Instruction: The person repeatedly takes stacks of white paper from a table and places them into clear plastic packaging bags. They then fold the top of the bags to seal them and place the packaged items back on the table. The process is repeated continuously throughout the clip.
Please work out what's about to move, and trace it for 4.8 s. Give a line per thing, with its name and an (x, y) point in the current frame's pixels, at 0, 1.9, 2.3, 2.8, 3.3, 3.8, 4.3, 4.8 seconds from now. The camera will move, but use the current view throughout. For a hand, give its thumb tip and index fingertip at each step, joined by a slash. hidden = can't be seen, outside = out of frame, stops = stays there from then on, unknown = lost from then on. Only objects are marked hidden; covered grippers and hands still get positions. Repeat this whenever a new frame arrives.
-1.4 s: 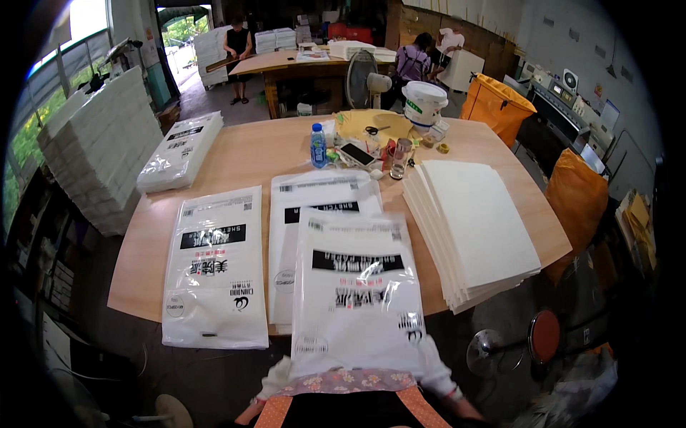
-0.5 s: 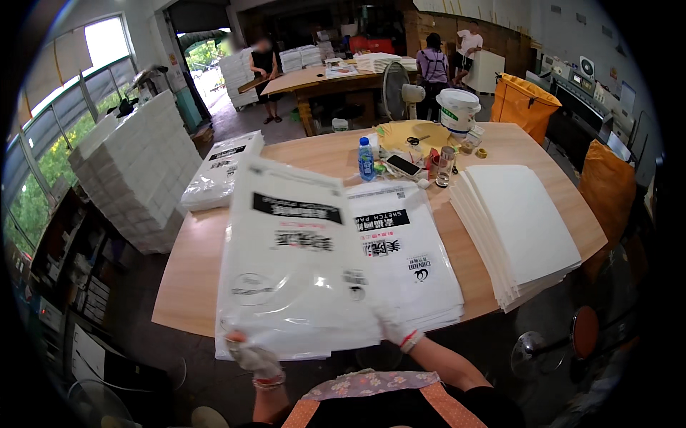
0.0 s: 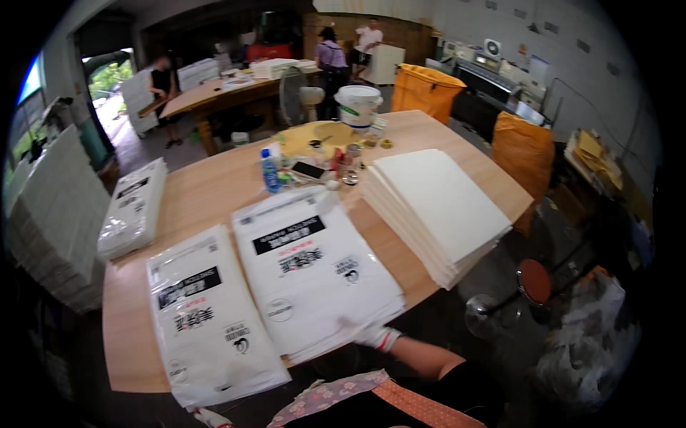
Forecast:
printed plastic bag: (311, 265) (309, 259) (323, 249) (324, 246) (317, 219) (352, 300) (345, 289) (210, 286)
stack of white paper: (442, 201) (377, 319) (384, 314) (393, 323) (366, 309) hidden hidden hidden
left hand: (198, 401)/(197, 400) (329, 277)/(330, 282) (376, 244)/(377, 240) (379, 308)/(381, 292) (296, 291)/(288, 288) (319, 391)/(312, 386) (314, 369)/(314, 369) (169, 382)/(175, 376)
right hand: (340, 325)/(339, 312) (421, 363)/(429, 355) (418, 355)/(429, 348) (401, 261)/(405, 240) (387, 234)/(386, 228) (423, 335)/(421, 310) (432, 324)/(428, 318) (307, 339)/(298, 336)

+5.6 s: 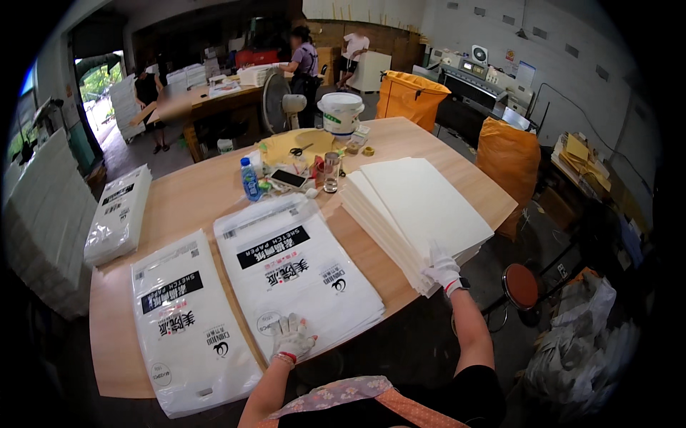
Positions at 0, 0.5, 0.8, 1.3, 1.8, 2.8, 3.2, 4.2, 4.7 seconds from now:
printed plastic bag: (295, 273) (295, 273) (295, 273) (290, 273) (291, 268) (308, 279) (322, 315) (184, 316) (185, 322)
stack of white paper: (426, 207) (416, 249) (408, 287) (400, 289) (350, 333) (358, 345) hidden hidden hidden
left hand: (314, 337)/(302, 321) (374, 299)/(376, 293) (364, 327)/(364, 300) (328, 326)/(320, 320) (308, 271)/(306, 275) (316, 348)/(310, 337) (307, 401)/(302, 397) (153, 387)/(154, 381) (286, 387)/(285, 387)
right hand: (426, 262)/(430, 245) (408, 301)/(404, 294) (449, 309)/(445, 304) (415, 317)/(417, 311) (398, 372)/(412, 370) (388, 289)/(387, 273) (404, 348)/(397, 336) (249, 371)/(249, 372) (430, 271)/(441, 243)

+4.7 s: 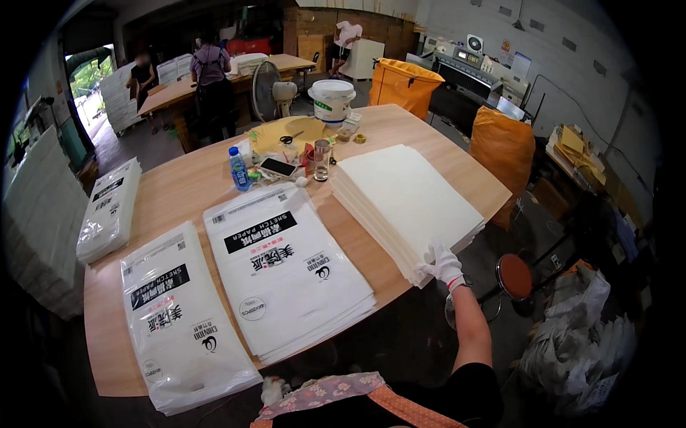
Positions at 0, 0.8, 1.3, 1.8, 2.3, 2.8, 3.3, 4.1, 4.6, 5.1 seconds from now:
printed plastic bag: (284, 265) (284, 265) (282, 262) (285, 259) (304, 261) (311, 269) (312, 295) (176, 306) (176, 314) (176, 314)
stack of white paper: (413, 201) (405, 270) (406, 278) (348, 329) (371, 336) (350, 348) hidden hidden hidden hidden
stack of white paper: hidden (411, 203) (411, 203) (411, 203) (411, 203) (411, 203) (411, 203) (411, 203) (419, 199) (410, 267)
left hand: (280, 379)/(279, 379) (365, 315)/(367, 302) (306, 315)/(297, 310) (303, 213)/(303, 219) (388, 296)/(387, 286) (293, 355)/(286, 348) (290, 386)/(289, 384) (152, 386)/(150, 381) (285, 381)/(284, 376) (360, 306)/(362, 300)
right hand: (424, 262)/(436, 235) (443, 298)/(434, 293) (416, 314)/(417, 306) (389, 362)/(394, 358) (377, 321)/(382, 309) (395, 298)/(388, 283) (409, 343)/(401, 334) (246, 361)/(246, 363) (422, 251)/(430, 232) (398, 324)/(390, 310)

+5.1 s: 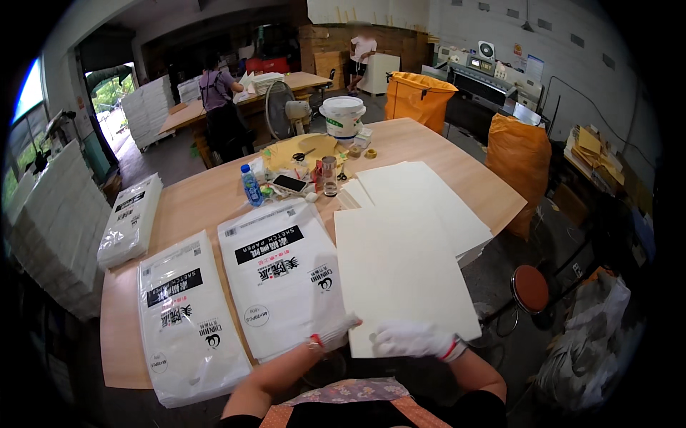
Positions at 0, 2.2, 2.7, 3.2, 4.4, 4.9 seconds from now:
printed plastic bag: (284, 273) (313, 283) (315, 306) (190, 292) (186, 315) (186, 315)
stack of white paper: (402, 278) (344, 359) hidden hidden hidden hidden
stack of white paper: (434, 198) (434, 198) (434, 198) (434, 198) (410, 230) (407, 277)
left hand: (359, 316)/(361, 310) (289, 361)/(286, 354) (289, 388)/(289, 385) (156, 381)/(162, 377) (367, 307)/(371, 303) (383, 357)/(380, 326)
right hand: (391, 336)/(384, 321) (372, 302)/(373, 295) (407, 353)/(403, 344) (287, 348)/(275, 341) (416, 287)/(410, 275) (405, 323)/(406, 315)

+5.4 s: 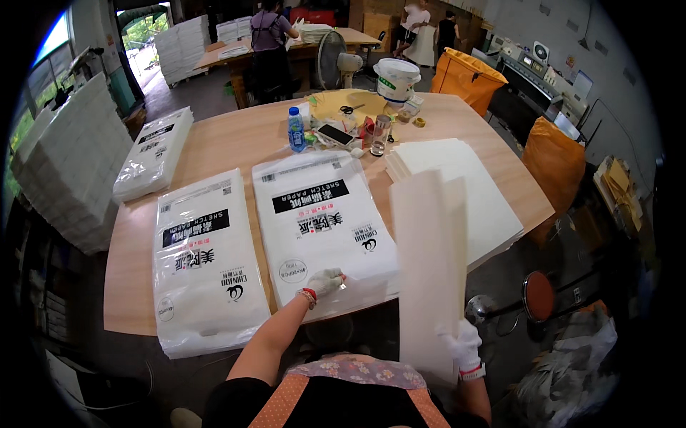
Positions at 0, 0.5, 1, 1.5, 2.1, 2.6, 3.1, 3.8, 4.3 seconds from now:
printed plastic bag: (325, 227) (345, 223) (355, 234) (343, 273) (339, 266) (197, 259) (203, 260) stops
stack of white paper: (431, 273) (379, 309) (375, 322) hidden hidden hidden hidden hidden hidden
stack of white paper: (477, 193) (477, 193) (477, 193) (477, 193) (477, 193) (477, 193) (466, 187) (520, 197) (516, 265)
left hand: (340, 279)/(339, 278) (355, 177)/(362, 175) (404, 289)/(405, 276) (298, 358)/(294, 354) (311, 333)/(311, 333) (149, 319)/(151, 310) (273, 356)/(272, 354) (409, 308)/(412, 306) (406, 313)/(411, 282)
right hand: (439, 330)/(441, 323) (410, 365)/(422, 362) (414, 296)/(414, 281) (430, 337)/(424, 326) (411, 315)/(406, 312) (263, 317)/(263, 319) (454, 265)/(465, 240) (473, 244)/(471, 239) (449, 296)/(448, 287)

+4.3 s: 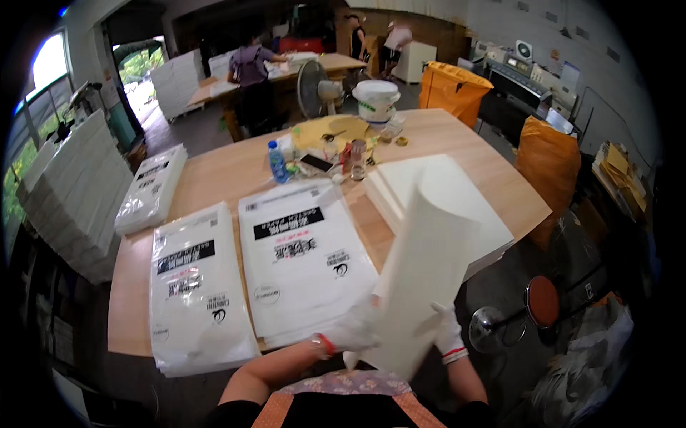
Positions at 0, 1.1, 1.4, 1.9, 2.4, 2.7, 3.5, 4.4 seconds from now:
printed plastic bag: (303, 255) (298, 234) (324, 222) (306, 223) (325, 247) (331, 275) (326, 287) (198, 285)
stack of white paper: (420, 284) (336, 320) (378, 318) (384, 308) (358, 333) (372, 338) hidden hidden
left hand: (381, 334)/(385, 303) (322, 209)/(325, 209) (357, 248)/(360, 236) (335, 229)/(337, 219) (390, 289)/(392, 276) (353, 340)/(355, 331) (286, 356)/(288, 356) (186, 379)/(186, 378)
right hand: (433, 314)/(432, 306) (387, 376)/(397, 373) (384, 318)/(395, 313) (400, 326)/(409, 322) (381, 310)/(384, 300) (404, 294)/(405, 271) (421, 325)/(418, 327) (355, 304)/(359, 294)

